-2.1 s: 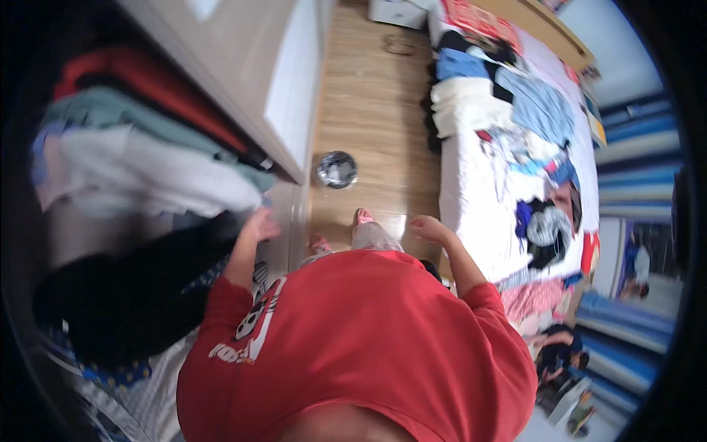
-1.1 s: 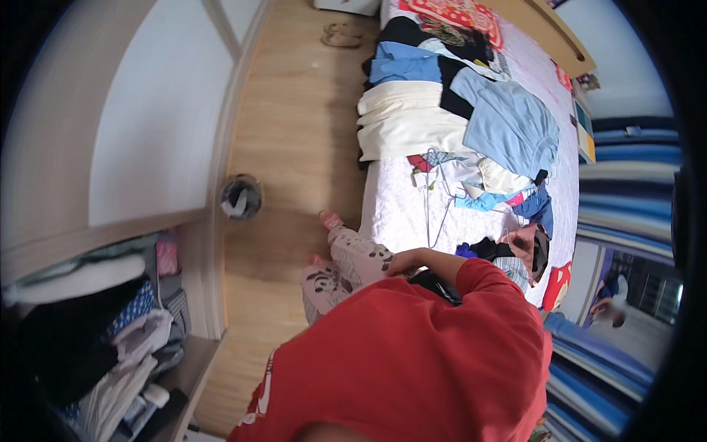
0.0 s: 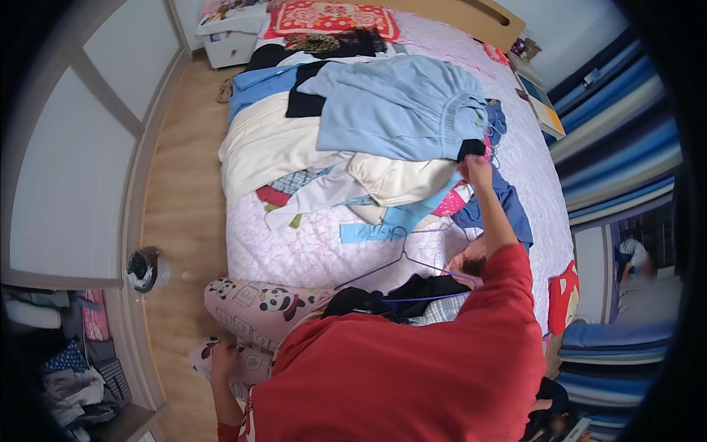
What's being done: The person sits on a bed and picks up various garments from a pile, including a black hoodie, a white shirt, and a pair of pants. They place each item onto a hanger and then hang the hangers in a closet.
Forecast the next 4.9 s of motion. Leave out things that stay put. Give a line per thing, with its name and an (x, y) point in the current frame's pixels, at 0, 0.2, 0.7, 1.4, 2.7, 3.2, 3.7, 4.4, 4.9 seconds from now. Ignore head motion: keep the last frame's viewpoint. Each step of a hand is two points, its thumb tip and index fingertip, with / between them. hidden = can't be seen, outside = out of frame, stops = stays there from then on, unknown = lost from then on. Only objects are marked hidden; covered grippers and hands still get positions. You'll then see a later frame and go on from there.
light blue pants on a hanger: (398, 108) (399, 109) (384, 103) (175, 337) (361, 285) (378, 261) stops
black knit garment: (306, 94) (306, 94) (306, 94) (306, 94) (306, 94) (394, 97) (372, 119) (370, 97) (225, 62)
left hand: (235, 350)/(233, 346) (236, 344)/(233, 338) (237, 354)/(235, 349) (127, 349)/(94, 327) (303, 288)/(300, 269) (286, 309)/(282, 297) (238, 335)/(235, 327) (227, 339)/(225, 329) (107, 369)/(86, 362)
right hand: (462, 165)/(460, 164) (460, 136)/(459, 138) (447, 76)/(447, 79) (159, 344)/(160, 322) (435, 281)/(430, 285) (462, 136)/(475, 137) (410, 167)/(409, 162) (429, 18)/(421, 28) unknown

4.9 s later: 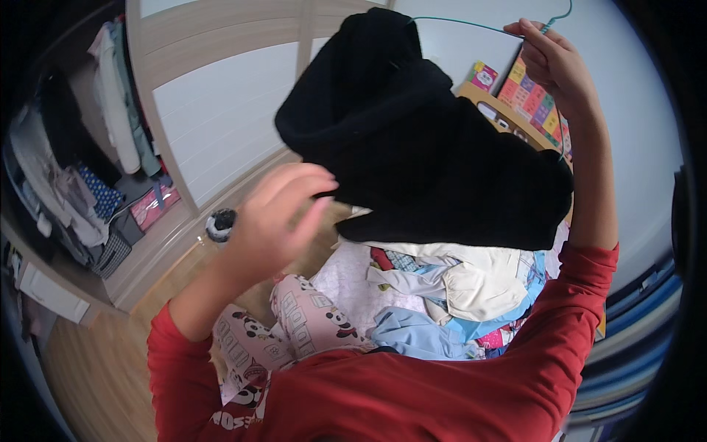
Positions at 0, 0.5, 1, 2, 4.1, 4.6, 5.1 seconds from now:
black knit garment: (420, 149) (313, 249) (287, 277) (307, 263) (215, 235) (310, 326) (319, 323)
turquoise wire hanger: (525, 44) (334, 84) (333, 154) (331, 161) (422, 153) (482, 289) (440, 317)
left hand: (321, 209)/(323, 189) (257, 213)/(250, 190) (206, 347)/(220, 342) (386, 329)/(395, 325) unknown
right hand: (523, 26)/(503, 32) (323, 64)/(315, 85) (324, 138)/(322, 153) (327, 145)/(322, 157) (416, 155)/(421, 155) (472, 270)/(472, 269) (446, 321)/(447, 318)

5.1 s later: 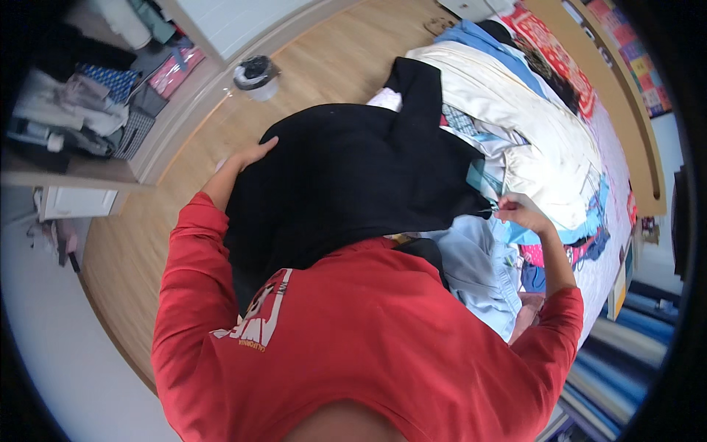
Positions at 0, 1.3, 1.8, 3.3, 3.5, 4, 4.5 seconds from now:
black knit garment: (348, 177) (402, 173) hidden hidden hidden hidden hidden
turquoise wire hanger: (494, 207) (550, 187) (500, 126) (341, 87) (339, 107) (334, 110) (355, 75)
left hand: (278, 140)/(265, 137) (345, 203)/(351, 204) unknown
right hand: (499, 214)/(502, 211) (550, 181)/(541, 184) (510, 119)/(501, 122) (329, 86)/(324, 93) (317, 112)/(313, 116) (305, 108)/(299, 113) (339, 78)/(331, 81)

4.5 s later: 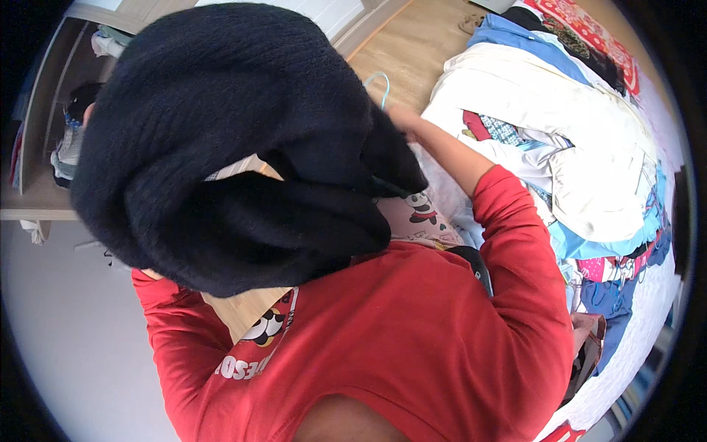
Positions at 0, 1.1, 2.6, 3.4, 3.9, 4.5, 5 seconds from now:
black knit garment: hidden (290, 167) (294, 182) (339, 156) (343, 184) (368, 215) (362, 188)
turquoise wire hanger: (382, 108) (396, 80) (347, 103) (331, 76) (355, 102) (334, 169) (378, 78)
right hand: (368, 115)/(362, 118) (389, 73)/(388, 81) (348, 102)/(341, 110) (344, 129)/(342, 131) (352, 149)/(352, 142) (339, 170)/(339, 174) (376, 65)/(374, 83)

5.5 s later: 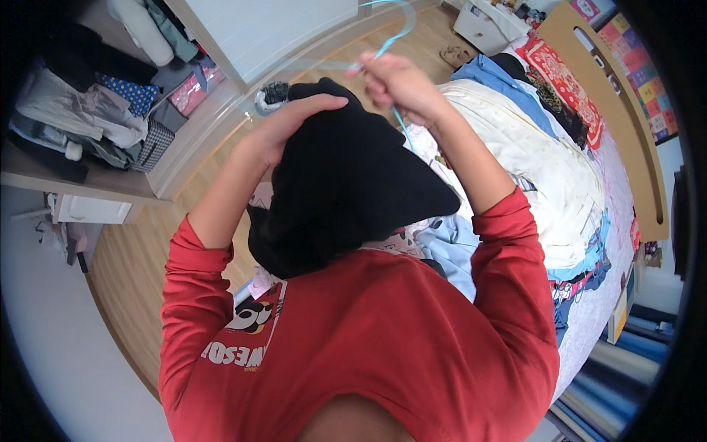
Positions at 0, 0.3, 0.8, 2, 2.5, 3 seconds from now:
black knit garment: (342, 182) (350, 152) (360, 191) (394, 77) (350, 21) hidden
turquoise wire hanger: (370, 69) (418, 54) (430, 80) hidden hidden hidden
left hand: (335, 97)/(347, 107) (298, 20)/(307, 24) (335, 140)/(345, 94) outside unknown
right hand: (368, 54)/(355, 75) (426, 43)/(405, 57) (433, 69)/(415, 87) unknown

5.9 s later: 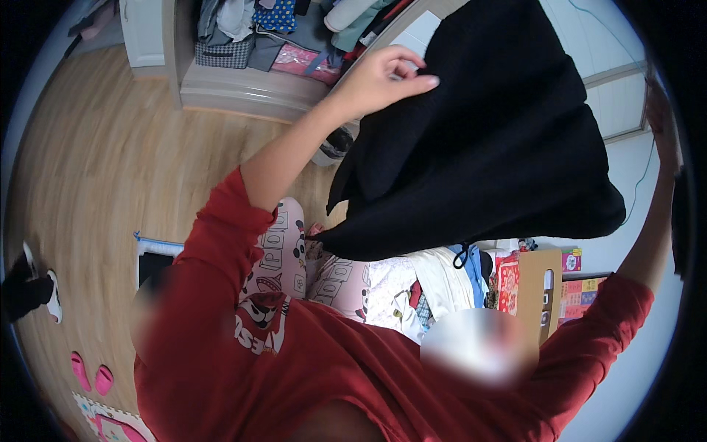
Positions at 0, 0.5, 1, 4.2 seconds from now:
black knit garment: (481, 144) (470, 145) (456, 138) (536, 252)
turquoise wire hanger: (643, 75) (630, 79) (617, 86) (641, 269)
left hand: (432, 90)/(415, 58) (512, 19)/(497, 23) (407, 52)/(392, 49) (301, 219)/(319, 208)

